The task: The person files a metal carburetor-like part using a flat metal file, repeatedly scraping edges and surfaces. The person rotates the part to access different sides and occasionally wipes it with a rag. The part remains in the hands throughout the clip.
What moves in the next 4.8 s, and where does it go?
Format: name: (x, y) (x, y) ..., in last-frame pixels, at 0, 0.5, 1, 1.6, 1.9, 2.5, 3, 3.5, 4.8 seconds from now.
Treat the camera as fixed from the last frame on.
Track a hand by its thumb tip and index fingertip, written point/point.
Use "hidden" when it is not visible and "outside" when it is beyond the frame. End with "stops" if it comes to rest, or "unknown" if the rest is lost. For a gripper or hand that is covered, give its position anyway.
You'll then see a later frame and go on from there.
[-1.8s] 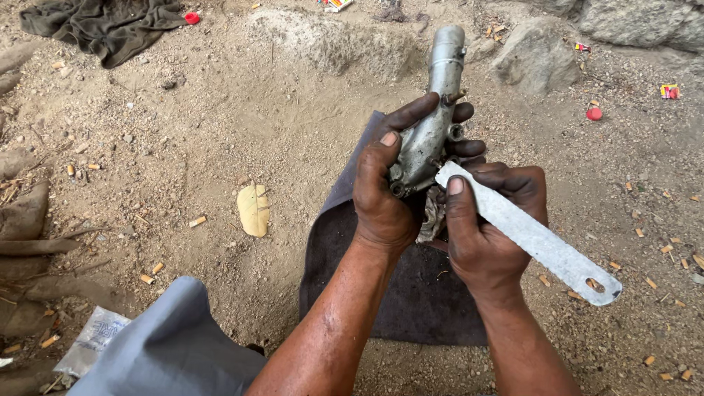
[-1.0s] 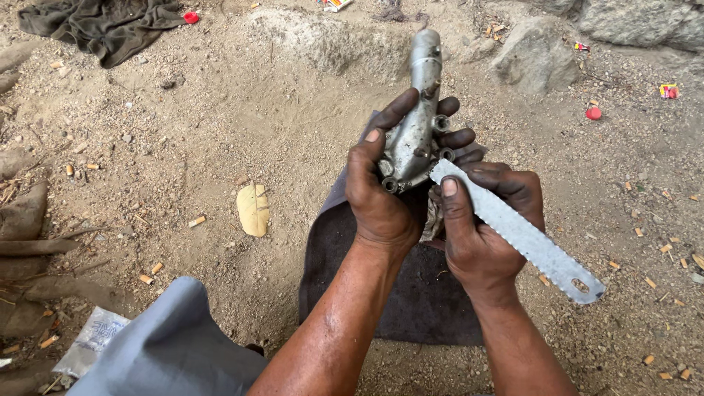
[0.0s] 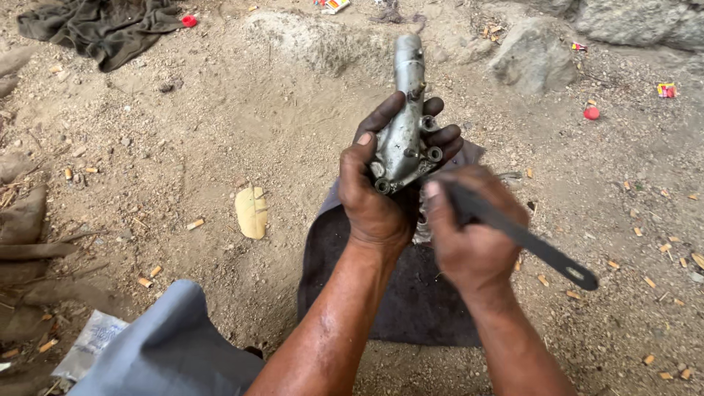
silver cast metal pipe housing: (405, 126) (436, 129) (430, 133) (374, 112) (393, 122) (372, 115) (401, 129) (425, 151) (405, 162)
flat serrated metal blade: (512, 231) (532, 194) (536, 175) (396, 163) (399, 172) (404, 194) hidden hidden (535, 180)
small greasy brown rag: (422, 225) (422, 225) (422, 225) (405, 205) (430, 192) (398, 233) (447, 191) (455, 185) (438, 228)
left hand: (366, 137)/(401, 92) (407, 145)/(442, 116) (403, 143)/(434, 115) (339, 123)/(373, 80) (360, 123)/(394, 93) (338, 127)/(369, 91) (354, 131)/(401, 87) (381, 150)/(424, 124) (368, 157)/(407, 130)
right hand: (433, 181)/(436, 181) (447, 176)/(450, 175) (449, 182)/(450, 183) (426, 213)/(431, 206) (449, 181)/(450, 165) (412, 209)/(422, 197) (444, 177)/(469, 174) (441, 185)/(460, 172) (477, 168)/(470, 168)

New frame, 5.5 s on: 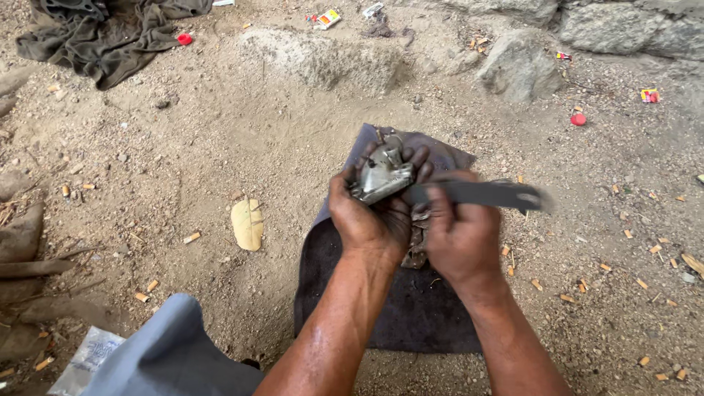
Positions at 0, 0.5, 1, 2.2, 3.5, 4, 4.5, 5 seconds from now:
silver cast metal pipe housing: (384, 174) (389, 164) (373, 164) (379, 168) (371, 172) (362, 171) (368, 164) (385, 175)
flat serrated metal blade: (477, 194) (515, 178) (417, 160) (414, 157) (402, 163) (393, 168) (406, 166) (427, 154)
left hand: (349, 168)/(382, 141) (359, 144)/(399, 134) (337, 154)/(386, 135) (344, 147)/(396, 153) (340, 148)/(382, 157) (330, 155)/(370, 158) (333, 146)/(374, 145) (353, 152)/(388, 157)
right hand: (437, 188)/(442, 186) (455, 177)/(463, 164) (421, 197)/(441, 135) (415, 193)/(424, 146) (407, 201)/(414, 154) (399, 205)/(408, 157) (406, 200)/(418, 155) (419, 191)/(428, 148)

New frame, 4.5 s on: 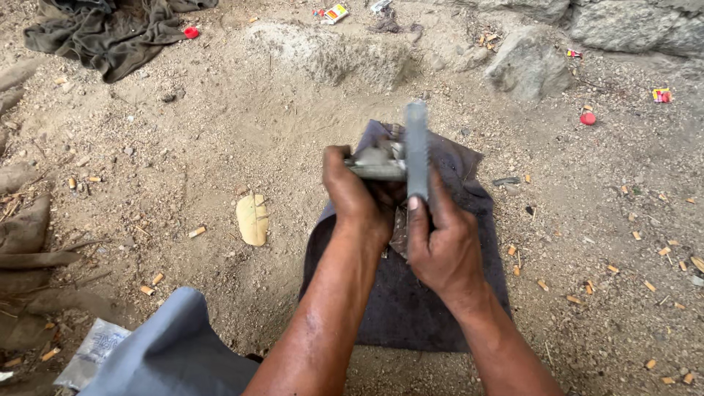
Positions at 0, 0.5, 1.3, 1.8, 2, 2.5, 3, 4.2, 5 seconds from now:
silver cast metal pipe housing: (378, 161) (395, 172) (408, 161) (409, 159) (414, 164) (410, 165) (409, 164) (398, 166) (403, 165)
flat serrated metal blade: (417, 163) (439, 151) (562, 163) (561, 171) (563, 163) (543, 160) (538, 163) stops
left hand: (343, 141)/(385, 141) (363, 148)/(399, 153) (361, 149)/(418, 138) (360, 148)/(420, 130) (365, 153)/(423, 135) (365, 161)/(420, 140) (363, 152)/(426, 129) (359, 159)/(404, 139) (359, 157)/(405, 137)
right hand: (417, 197)/(430, 152) (430, 189)/(440, 145) (471, 175)/(498, 159) (466, 179)/(492, 164) (472, 176)/(499, 158) (461, 178)/(478, 162) (454, 180)/(475, 158) (452, 186)/(474, 166) (450, 187)/(464, 166)

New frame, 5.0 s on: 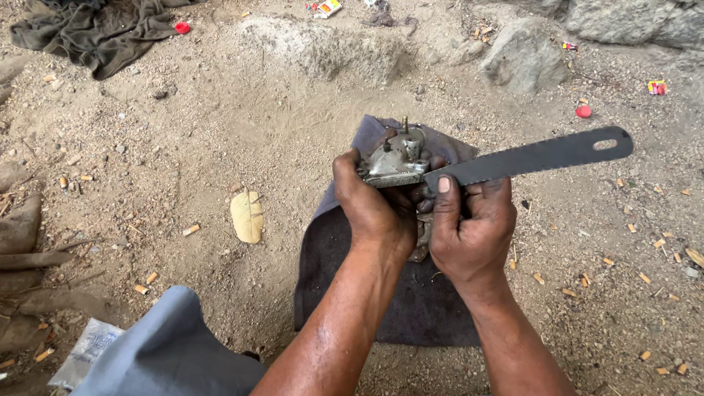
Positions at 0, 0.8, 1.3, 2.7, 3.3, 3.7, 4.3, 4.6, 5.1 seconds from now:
silver cast metal pipe housing: (396, 161) (397, 164) (397, 164) (394, 157) (394, 159) (392, 155) (388, 140) (398, 135) (400, 144)
flat serrated metal blade: (528, 158) (508, 146) (481, 150) (486, 154) (488, 160) (482, 153) (487, 146) (519, 148) (493, 147)
left hand: (351, 153)/(398, 132) (353, 152)/(403, 145) (355, 147)/(397, 144) (372, 135)/(401, 124) (362, 130)/(402, 128) (359, 132)/(394, 124) (366, 131)/(395, 112) (379, 128)/(410, 116) (369, 132)/(414, 124)
right hand: (443, 181)/(457, 161) (439, 180)/(449, 149) (435, 181)/(442, 161) (424, 184)/(430, 164) (425, 185)/(434, 165) (415, 192)/(417, 179) (421, 188)/(429, 153) (435, 179)/(444, 150) (426, 179)/(427, 159)

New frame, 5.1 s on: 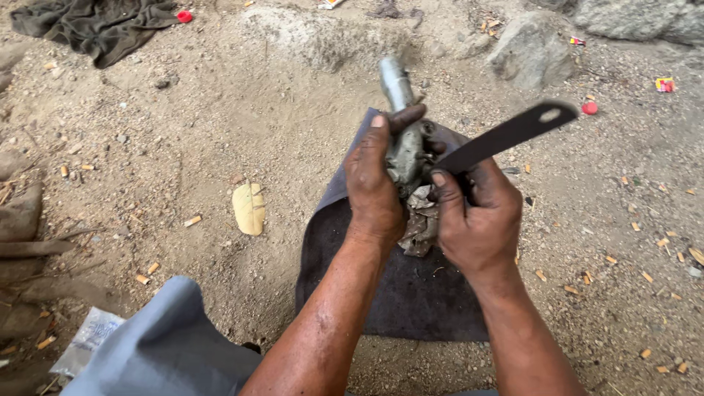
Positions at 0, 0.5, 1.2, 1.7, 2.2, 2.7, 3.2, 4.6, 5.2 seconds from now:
silver cast metal pipe housing: (405, 134) (392, 131) (392, 128) (398, 128) (406, 127) (405, 126) (381, 138) (361, 143) (313, 121)
flat serrated metal blade: (500, 139) (475, 129) (446, 131) (473, 124) (493, 125) (484, 122) (463, 125) (418, 134) (395, 258)
left hand: (374, 121)/(420, 115) (349, 124)/(403, 106) (353, 124)/(400, 104) (362, 126)/(410, 106) (368, 127)/(417, 113) (372, 122)/(416, 111) (384, 130)/(359, 104) (377, 123)/(395, 134) (310, 101)/(324, 97)
right hand: (431, 171)/(432, 150) (418, 179)/(415, 174) (411, 191)/(407, 182) (417, 184)/(415, 172) (425, 177)/(424, 162) (419, 180)/(413, 179) (427, 170)/(446, 122) (416, 184)/(417, 155) (408, 245)/(422, 215)

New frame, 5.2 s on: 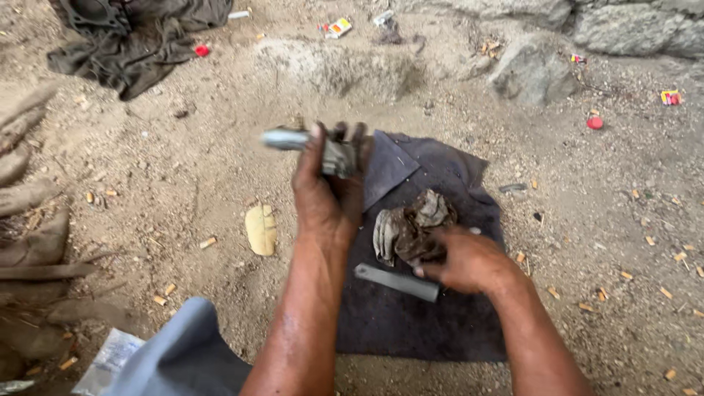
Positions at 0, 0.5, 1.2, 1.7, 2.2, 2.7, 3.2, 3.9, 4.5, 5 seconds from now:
silver cast metal pipe housing: (321, 148) (373, 145) (359, 165) (437, 195) (363, 162) (397, 185) (352, 159) (354, 167) (376, 185) (451, 237)
small greasy brown rag: (415, 229) (452, 200) (407, 271) (498, 191) (422, 221) (434, 210) (405, 278) (456, 256) (440, 217) (373, 248)
left hand: (318, 131)/(332, 125) (391, 153)/(386, 128) (370, 147)/(378, 153) (467, 190)/(454, 197) (354, 135)/(366, 136) (414, 168)/(416, 170) (361, 136)/(362, 141) (368, 139)/(377, 129) (420, 164)/(421, 157) (502, 212)/(487, 197)
right hand: (415, 264)/(427, 234) (478, 184)/(463, 175) (420, 219)/(430, 200) (515, 166)/(507, 172) (435, 207)/(430, 205) (443, 191)/(448, 193) (410, 249)/(411, 220) (474, 180)/(457, 175) (465, 183)/(443, 178) (475, 187)/(445, 178)

